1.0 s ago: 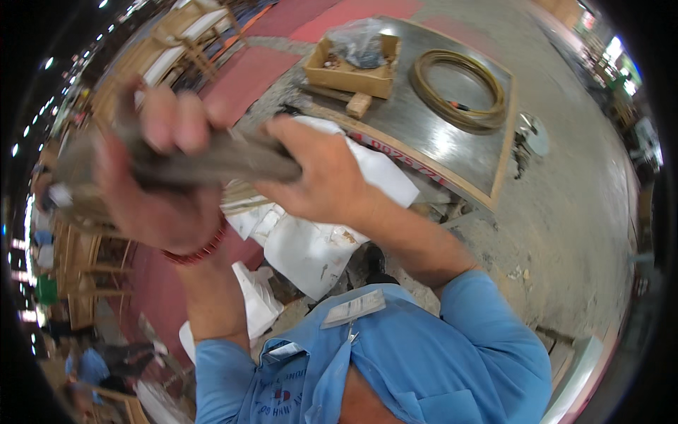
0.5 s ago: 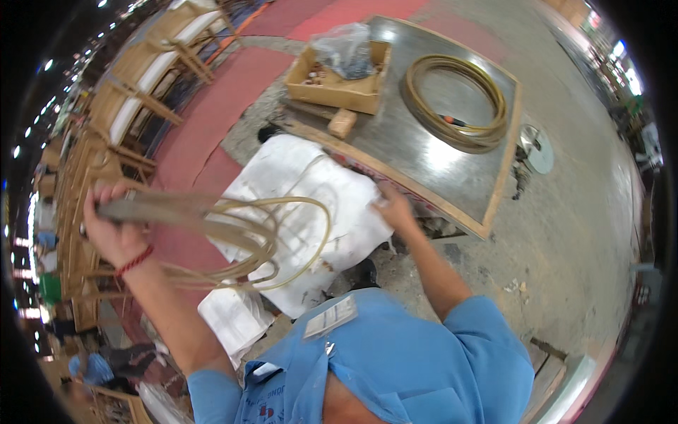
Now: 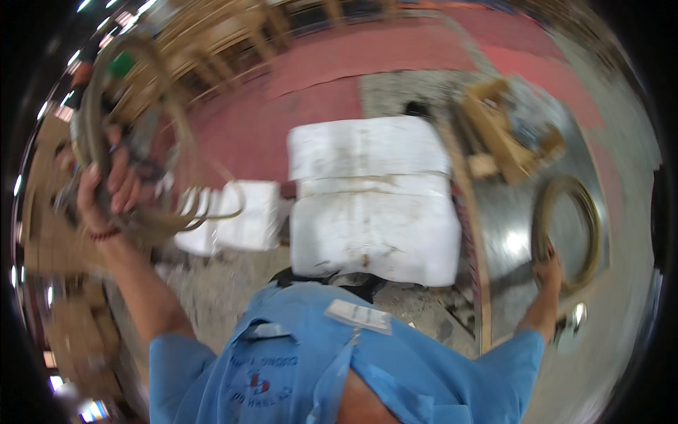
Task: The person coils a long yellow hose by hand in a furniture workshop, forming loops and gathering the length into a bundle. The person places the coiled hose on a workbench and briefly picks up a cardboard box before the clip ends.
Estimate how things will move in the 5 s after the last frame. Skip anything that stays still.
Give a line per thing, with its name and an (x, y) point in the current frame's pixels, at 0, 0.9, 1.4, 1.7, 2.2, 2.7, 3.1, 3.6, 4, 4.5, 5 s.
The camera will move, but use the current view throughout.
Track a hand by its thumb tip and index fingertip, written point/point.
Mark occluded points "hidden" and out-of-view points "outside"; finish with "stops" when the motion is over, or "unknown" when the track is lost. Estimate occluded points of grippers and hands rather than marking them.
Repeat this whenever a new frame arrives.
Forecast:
grayish-yellow coiled hose: (138, 143) (175, 140) (125, 187) (136, 197) (159, 98) (240, 80) (277, 57) hidden hidden hidden hidden
yellow coiled hose with orange connector: (566, 233) (471, 198) (119, 186) (149, 182) (172, 97) (243, 68) (282, 40) hidden hidden hidden hidden
wooden toolbox with writing: hidden hidden hidden hidden hidden (477, 137) (477, 137) (477, 137) (477, 137) (477, 137) (467, 120)
left hand: (93, 167)/(114, 135) (129, 123)/(152, 97) (92, 182)/(113, 124) (93, 190)/(98, 150) (138, 87)/(155, 70) (224, 67)/(244, 73) (265, 51)/(275, 70) unknown
right hand: (538, 268)/(556, 250) (521, 279)/(559, 241) (154, 213)/(149, 154) (289, 174)/(313, 155) (339, 211)/(370, 190) (339, 218)/(373, 198) (342, 155)/(341, 168) (366, 87)/(364, 93) (438, 83)/(437, 88) (465, 119)/(459, 122) (445, 127)/(447, 127)

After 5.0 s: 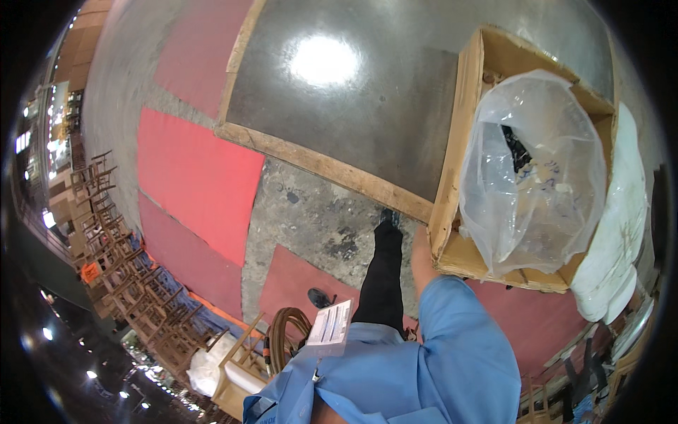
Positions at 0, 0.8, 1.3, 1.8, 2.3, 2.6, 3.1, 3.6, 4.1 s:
grayish-yellow coiled hose: hidden hidden (271, 289) (392, 319) (527, 375) (570, 400) hidden hidden hidden
yellow coiled hose with orange connector: hidden hidden (281, 294) (395, 327) (521, 381) (566, 403) hidden hidden hidden
wooden toolbox with writing: (421, 213) (407, 257) (394, 343) (396, 374) (419, 393) (450, 395) (507, 400) (560, 369) (591, 361)
right hand: (433, 220)/(427, 218) (433, 267)/(428, 260) (412, 348)/(407, 348) (398, 373)/(400, 372) (432, 382)/(427, 378) (464, 386)/(458, 383) (513, 389)/(506, 388) (559, 369)/(553, 369) (587, 367)/(583, 368)

